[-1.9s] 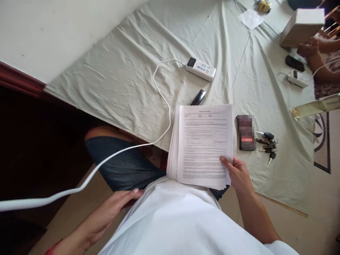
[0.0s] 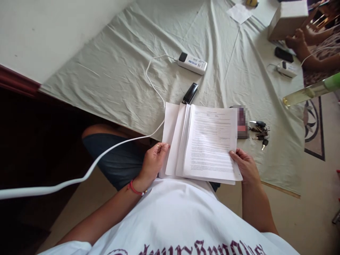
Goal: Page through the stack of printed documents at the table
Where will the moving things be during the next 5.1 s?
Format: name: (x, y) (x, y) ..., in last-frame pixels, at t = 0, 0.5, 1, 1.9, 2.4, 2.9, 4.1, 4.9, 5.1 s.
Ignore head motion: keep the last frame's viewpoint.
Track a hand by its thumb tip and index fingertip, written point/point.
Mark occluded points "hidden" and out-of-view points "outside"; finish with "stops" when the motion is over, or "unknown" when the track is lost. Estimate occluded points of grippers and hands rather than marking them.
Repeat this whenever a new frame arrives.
stack of printed white documents: (202, 143) (203, 144) (202, 144) (195, 144) stops
left hand: (168, 145)/(168, 148) (174, 151)/(167, 143) (169, 150)/(167, 142) (177, 154)/(170, 156) (177, 155)/(172, 153) (171, 150)/(166, 155) (170, 152)/(163, 151) stops
right hand: (229, 152)/(229, 151) (229, 153)/(229, 152) (228, 154)/(227, 152) (220, 153)/(220, 154) (219, 154)/(218, 155) (223, 155)/(224, 156) (224, 155)/(224, 157) stops

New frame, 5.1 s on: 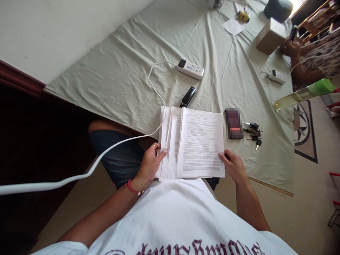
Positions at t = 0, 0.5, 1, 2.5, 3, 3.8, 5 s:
stack of printed white documents: (192, 143) (196, 143) (196, 144) (194, 139) (201, 140) (199, 138) (201, 141)
left hand: (169, 150)/(163, 149) (170, 150)/(162, 148) (170, 151)/(160, 143) (169, 148)/(168, 148) (166, 146)/(159, 139) (168, 150)/(164, 146) (174, 152)/(172, 151)
right hand: (219, 153)/(220, 158) (224, 154)/(223, 158) (224, 155)/(223, 159) (216, 147)/(217, 147) (228, 151)/(227, 147) (224, 149)/(223, 144) (230, 152)/(229, 148)

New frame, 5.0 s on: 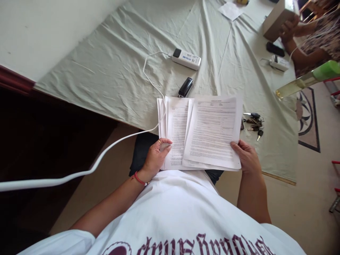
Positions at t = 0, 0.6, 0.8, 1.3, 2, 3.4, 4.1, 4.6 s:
stack of printed white documents: (200, 133) (198, 135) (196, 135) (205, 132) (196, 134) (191, 134) (192, 134) (195, 137)
left hand: (172, 146)/(170, 145) (177, 144)/(175, 145) (176, 146)/(172, 143) (174, 147)/(171, 144) (174, 147)/(171, 145) (181, 149)/(181, 144) (183, 147)/(184, 146) (186, 152)/(185, 148)
right hand: (231, 143)/(229, 140) (221, 144)/(217, 140) (220, 144)/(216, 142) (236, 139)/(235, 142) (221, 141)/(220, 145) (214, 140)/(217, 148) (214, 141)/(218, 149) (222, 140)/(221, 141)

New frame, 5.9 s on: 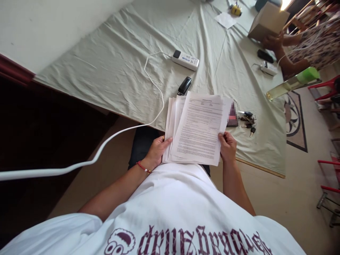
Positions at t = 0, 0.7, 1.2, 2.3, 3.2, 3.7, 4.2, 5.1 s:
stack of printed white documents: (196, 130) (197, 129) (194, 130) (197, 131) (196, 132) (193, 131) (189, 129) (206, 123)
left hand: (175, 138)/(173, 138) (174, 137)/(173, 134) (175, 137)/(174, 137) (175, 138)/(173, 138) (171, 134)/(172, 137) (175, 137)/(175, 136) (179, 143)/(179, 140) (189, 128)/(188, 121)
right hand: (219, 134)/(217, 134) (220, 133)/(219, 132) (215, 133)/(215, 134) (220, 134)/(220, 136) (218, 135)/(216, 133) (217, 133)/(217, 134) (211, 130)/(212, 127) (220, 130)/(220, 123)

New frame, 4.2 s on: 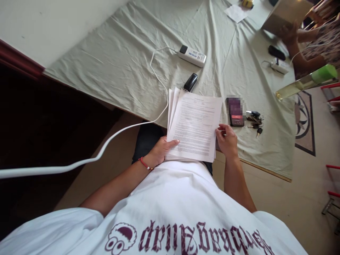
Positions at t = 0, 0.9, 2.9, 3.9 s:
stack of printed white documents: (193, 127) (212, 121) (225, 96) (201, 125)
left hand: (183, 141)/(183, 138) (194, 126)/(193, 119) (196, 123)/(197, 120) (183, 114)/(189, 115)
right hand: (216, 130)/(217, 126) (226, 130)/(226, 123) (220, 121)/(221, 109) (214, 137)/(210, 136)

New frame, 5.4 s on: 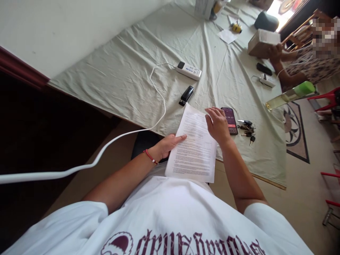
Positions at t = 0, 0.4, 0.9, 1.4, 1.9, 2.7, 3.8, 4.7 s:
stack of printed white documents: (193, 145) (192, 142) (193, 142) (194, 144) (193, 142) (190, 143) (191, 136) (190, 132)
left hand: (189, 137)/(190, 140) (188, 134)/(189, 140) (182, 124)/(183, 127) (183, 111)/(184, 118) (182, 108)/(182, 117) (175, 136)/(174, 144) (175, 135)/(180, 144) (176, 135)/(182, 146)
right hand: (207, 115)/(203, 110) (198, 109)/(195, 111) (190, 106)/(187, 111) (187, 106)/(185, 111) (184, 106)/(180, 107) (187, 108)/(189, 112) (189, 103)/(191, 107) (182, 77)/(182, 76)

